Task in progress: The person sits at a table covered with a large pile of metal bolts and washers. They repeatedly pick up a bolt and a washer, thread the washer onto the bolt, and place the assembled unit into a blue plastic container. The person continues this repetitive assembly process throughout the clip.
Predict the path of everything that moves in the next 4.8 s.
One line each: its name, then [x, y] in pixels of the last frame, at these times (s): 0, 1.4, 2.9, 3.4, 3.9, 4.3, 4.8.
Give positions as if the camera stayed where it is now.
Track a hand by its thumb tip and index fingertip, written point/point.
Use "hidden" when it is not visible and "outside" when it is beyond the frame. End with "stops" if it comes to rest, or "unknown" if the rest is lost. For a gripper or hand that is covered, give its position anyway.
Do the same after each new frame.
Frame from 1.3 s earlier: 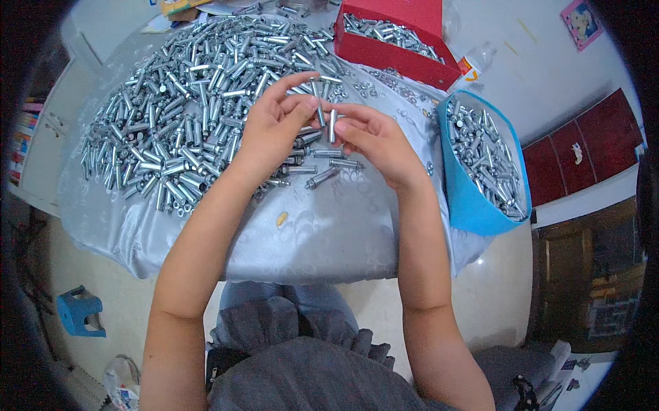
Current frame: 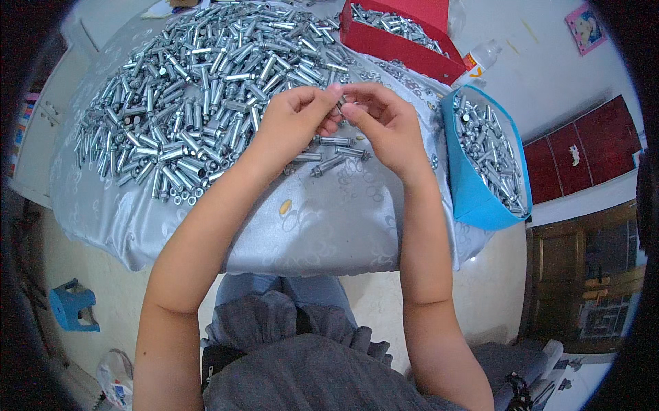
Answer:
steel bolt: [339, 104] [327, 106] hidden [315, 109] [333, 107] [338, 115] [353, 132]
steel bolt sleeve: [337, 111] hidden hidden [309, 110] hidden hidden hidden
left hand: [337, 87]/[340, 110] [330, 97]/[318, 111] [327, 100]/[325, 113] [320, 97]/[317, 107] [336, 101]/[331, 120] [341, 109]/[335, 127] [355, 126]/[349, 142]
right hand: [346, 109]/[344, 91] [414, 103]/[413, 93] [340, 107]/[340, 103] [332, 105]/[332, 102] [396, 126]/[399, 116] [419, 178]/[423, 175] [394, 160]/[393, 147]

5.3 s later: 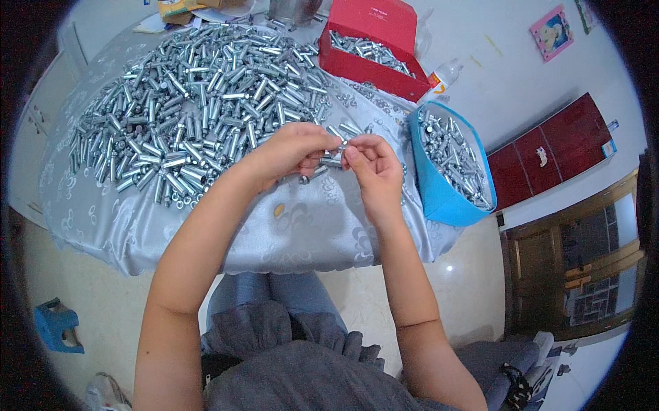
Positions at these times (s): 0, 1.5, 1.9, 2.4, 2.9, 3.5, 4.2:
steel bolt: [336, 148] [338, 161] [338, 162] hidden hidden [328, 136] [327, 149]
small metal washer: [339, 148] hidden hidden hidden hidden [332, 136] hidden
steel hex nut: [345, 148] hidden hidden hidden hidden [335, 135] [332, 149]
left hand: [338, 138]/[329, 150] [342, 157]/[333, 168] [344, 155]/[337, 167] [324, 125]/[321, 138] [324, 125]/[319, 139] [331, 128]/[327, 141] [333, 134]/[327, 144]
right hand: [350, 152]/[352, 141] [400, 172]/[396, 170] [401, 167]/[400, 162] [354, 128]/[356, 126] [356, 136]/[363, 142] [339, 135]/[335, 128] [338, 142]/[333, 143]

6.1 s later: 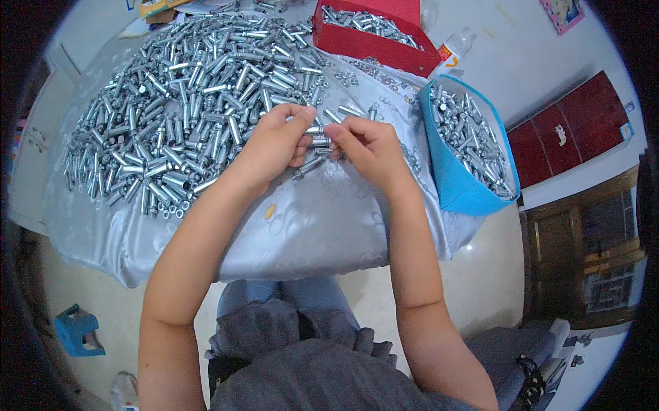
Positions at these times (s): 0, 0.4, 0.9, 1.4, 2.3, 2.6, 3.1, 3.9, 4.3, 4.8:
steel bolt: hidden hidden hidden hidden hidden hidden hidden hidden [194, 59] [290, 113]
steel bolt sleeve: [350, 112] [350, 112] [350, 112] [350, 112] [350, 112] [347, 116] [348, 119] [350, 120] [352, 101] [329, 114]
left hand: [312, 109]/[313, 121] [313, 111]/[313, 123] [315, 116]/[318, 128] [302, 114]/[303, 124] [286, 76]/[273, 71] [226, 74]/[227, 65] [163, 96]/[162, 91] [164, 98]/[173, 92] [194, 50]/[198, 50] [312, 110]/[307, 118]
right hand: [324, 150]/[331, 138] [318, 142]/[330, 139] [314, 145]/[324, 151] [309, 141]/[320, 156] [356, 123]/[363, 107] [355, 122]/[358, 114] [354, 125]/[357, 117] [356, 125]/[357, 117] [349, 109]/[343, 101] [337, 123]/[332, 114]

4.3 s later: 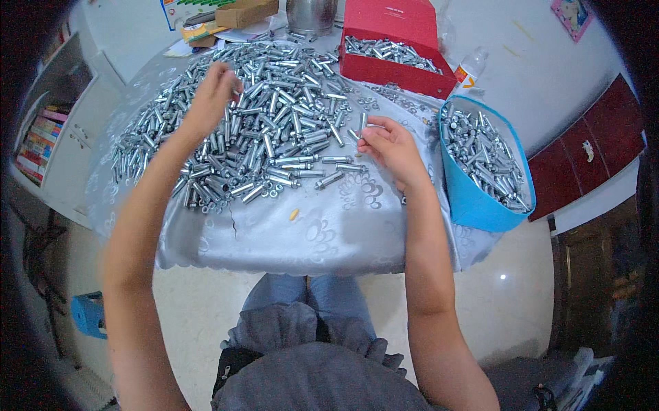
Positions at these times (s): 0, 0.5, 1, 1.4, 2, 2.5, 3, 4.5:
steel bolt: [233, 85] [313, 133] [331, 137] [338, 139] hidden hidden hidden hidden
steel bolt sleeve: [364, 122] [343, 134] [332, 138] [328, 142] hidden hidden hidden hidden
left hand: [233, 78]/[236, 77] [331, 131]/[328, 138] [339, 133]/[334, 143] [351, 140]/[347, 151] [331, 130]/[334, 142] [326, 131]/[328, 145] [331, 135]/[333, 149] [343, 145]/[339, 161]
right hand: [364, 130]/[360, 124] [352, 142]/[349, 134] [345, 154]/[344, 145] [345, 145]/[340, 130] [414, 120]/[406, 125] [413, 158]/[410, 153] [404, 150]/[408, 139] [368, 140]/[369, 131]

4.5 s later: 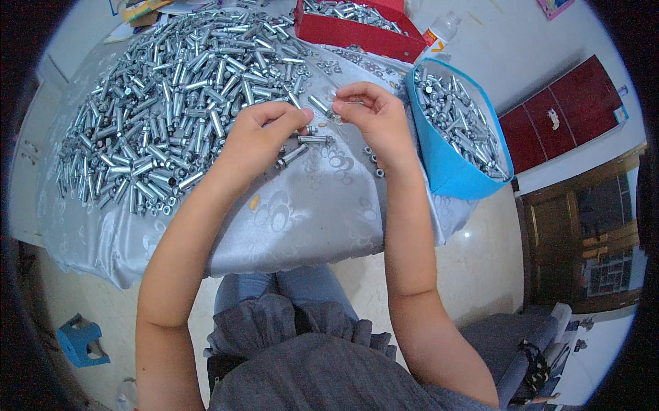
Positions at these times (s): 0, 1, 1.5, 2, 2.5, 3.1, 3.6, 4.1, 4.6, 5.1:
small metal washer: [336, 100] hidden hidden hidden hidden hidden hidden [296, 110] [294, 111] [298, 113]
metal lock washer: hidden hidden hidden [335, 95] [315, 112] [310, 112] [306, 112] [303, 114] [305, 116] [309, 116]
left hand: [309, 114]/[304, 133] [252, 75]/[278, 72] [262, 80]/[280, 84] [292, 102]/[302, 112] [309, 114]/[304, 135] [302, 102]/[296, 125] [294, 92]/[293, 117] [285, 85]/[293, 114] [290, 90]/[292, 115] [300, 102]/[298, 126]
right hand: [337, 107]/[336, 97] [381, 121]/[380, 114] [379, 122]/[380, 116] [340, 99]/[341, 91] [317, 116]/[310, 107] [312, 123]/[304, 111] [311, 121]/[304, 105] [304, 126]/[297, 99] [310, 128]/[302, 100] [314, 119]/[312, 106]

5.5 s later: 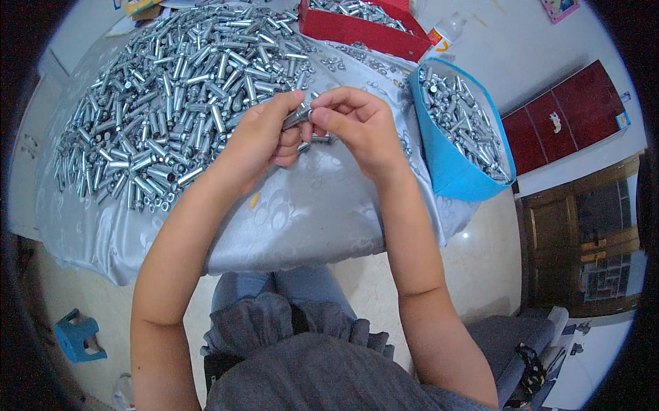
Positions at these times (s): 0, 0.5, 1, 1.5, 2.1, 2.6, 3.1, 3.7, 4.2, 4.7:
steel bolt: [297, 117] [300, 122] [296, 117] hidden hidden [284, 103] [289, 119] [298, 124] [276, 102] [283, 102]
steel bolt sleeve: [292, 119] [296, 124] [293, 119] hidden hidden hidden [284, 120] [294, 125] [271, 103] [278, 103]
small metal washer: [306, 112] [309, 120] hidden hidden hidden hidden [294, 119] [305, 125] [282, 101] [290, 101]
metal lock washer: [310, 111] [313, 118] [306, 109] hidden hidden hidden [296, 118] [307, 125] [285, 101] [292, 101]
steel hex nut: hidden hidden hidden hidden hidden [291, 97] [301, 118] [311, 125] [288, 101] [297, 100]
left hand: [298, 96]/[303, 131] [302, 105]/[301, 135] [299, 95]/[298, 131] [295, 93]/[293, 114] [294, 97]/[297, 115] [286, 91]/[292, 114] [285, 94]/[293, 121] [293, 87]/[301, 105] [265, 75]/[275, 96] [271, 76]/[281, 101]
right hand: [316, 118]/[311, 106] [319, 113]/[314, 105] [310, 114]/[308, 109] [315, 108]/[310, 96] [376, 154]/[379, 143] [300, 97]/[298, 92] [303, 115]/[301, 111] [311, 120]/[304, 115] [291, 111]/[285, 91] [295, 116]/[296, 94]

